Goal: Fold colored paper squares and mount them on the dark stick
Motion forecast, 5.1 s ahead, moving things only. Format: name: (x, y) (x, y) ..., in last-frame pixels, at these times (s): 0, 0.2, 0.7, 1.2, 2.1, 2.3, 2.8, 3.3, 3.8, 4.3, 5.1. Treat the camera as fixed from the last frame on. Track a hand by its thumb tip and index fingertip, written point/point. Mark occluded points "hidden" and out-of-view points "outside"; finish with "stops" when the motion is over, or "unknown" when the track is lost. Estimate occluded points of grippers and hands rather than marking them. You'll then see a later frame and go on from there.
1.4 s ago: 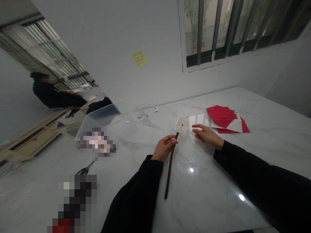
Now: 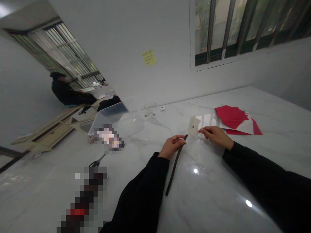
right hand: (200, 130)/(200, 131) (200, 129)/(200, 126) (202, 126)/(203, 118) (201, 127)/(202, 133) (202, 127)/(202, 128) (203, 126)/(203, 119) (205, 133)/(200, 128) (205, 132)/(202, 131) (204, 133)/(199, 126) (205, 134)/(202, 135) (205, 133)/(200, 131)

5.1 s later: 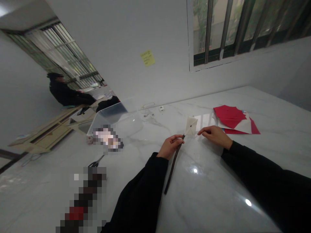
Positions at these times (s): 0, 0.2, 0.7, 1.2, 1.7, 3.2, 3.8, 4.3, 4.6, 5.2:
right hand: (203, 133)/(199, 131) (204, 131)/(199, 123) (201, 128)/(201, 130) (200, 129)/(201, 128) (201, 128)/(200, 125) (199, 129)/(197, 135) (201, 126)/(201, 124) (203, 125)/(201, 124) (202, 126)/(200, 128) (201, 132)/(199, 123)

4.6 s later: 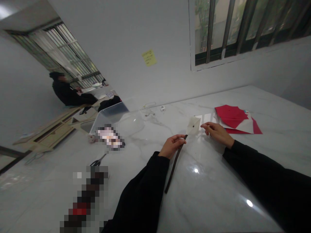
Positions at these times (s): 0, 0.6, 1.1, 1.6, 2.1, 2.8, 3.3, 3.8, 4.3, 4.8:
right hand: (203, 126)/(202, 128) (203, 132)/(200, 123) (203, 131)/(201, 126) (203, 130)/(200, 126) (203, 130)/(200, 125) (202, 131)/(201, 121) (200, 133)/(197, 132) (201, 129)/(201, 123) (202, 126)/(202, 122) (202, 126)/(202, 122)

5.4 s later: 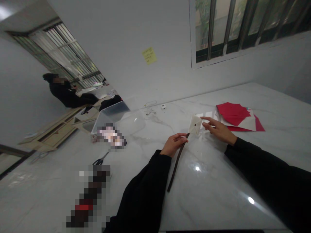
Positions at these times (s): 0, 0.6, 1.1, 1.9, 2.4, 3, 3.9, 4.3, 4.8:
right hand: (204, 123)/(202, 120) (205, 123)/(206, 134) (204, 124)/(203, 132) (204, 123)/(203, 123) (206, 121)/(205, 115) (204, 123)/(202, 123) (206, 121)/(204, 117) (207, 121)/(206, 119) (206, 121)/(204, 121)

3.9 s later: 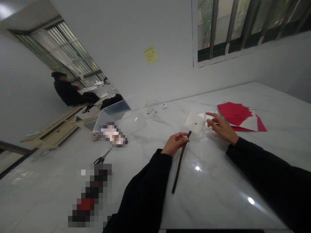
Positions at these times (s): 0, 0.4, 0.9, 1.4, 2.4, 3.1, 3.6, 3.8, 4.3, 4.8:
cream folded paper square: (195, 122) (194, 122) (196, 124) (195, 124) (195, 123) (195, 124) (195, 124) (195, 123) (182, 119) (187, 121)
long dark stick: (180, 162) (180, 162) (179, 163) (179, 162) (179, 162) (179, 162) (179, 162) (179, 161) (197, 162) (199, 168)
small metal pin: (196, 123) (196, 123) (196, 123) (196, 123) (196, 123) (196, 123) (196, 123) (195, 123) (182, 119) (188, 121)
right hand: (208, 120)/(205, 116) (208, 120)/(207, 119) (208, 121)/(205, 120) (206, 122)/(204, 117) (208, 121)/(209, 132) (207, 121)/(204, 119) (208, 120)/(206, 119) (206, 123)/(208, 132) (193, 136)/(192, 142) (189, 149)/(189, 156)

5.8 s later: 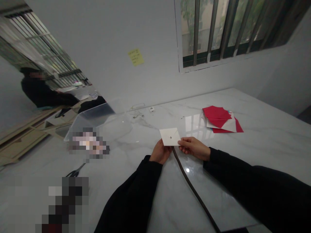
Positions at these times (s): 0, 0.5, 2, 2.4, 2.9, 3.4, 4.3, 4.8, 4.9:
cream folded paper square: (171, 137) (174, 132) (171, 138) (175, 141) (175, 141) (177, 141) (176, 136) (179, 138) (180, 138)
long dark stick: (192, 188) (184, 187) (190, 192) stops
small metal pin: (171, 137) (176, 130) (194, 159) stops
left hand: (171, 138)/(172, 136) (173, 139)/(173, 135) (170, 142)/(165, 131) (174, 140)/(169, 131) (172, 139)/(166, 129) (179, 145)/(172, 132) (165, 137)/(160, 140) (168, 140)/(165, 132) (169, 140)/(166, 132)
right hand: (178, 142)/(180, 146) (181, 137)/(185, 141) (183, 137)/(183, 134) (182, 144)/(178, 135) (181, 148)/(177, 132) (185, 144)/(179, 133) (190, 140)/(182, 131) (190, 136)/(184, 127) (190, 134)/(186, 127)

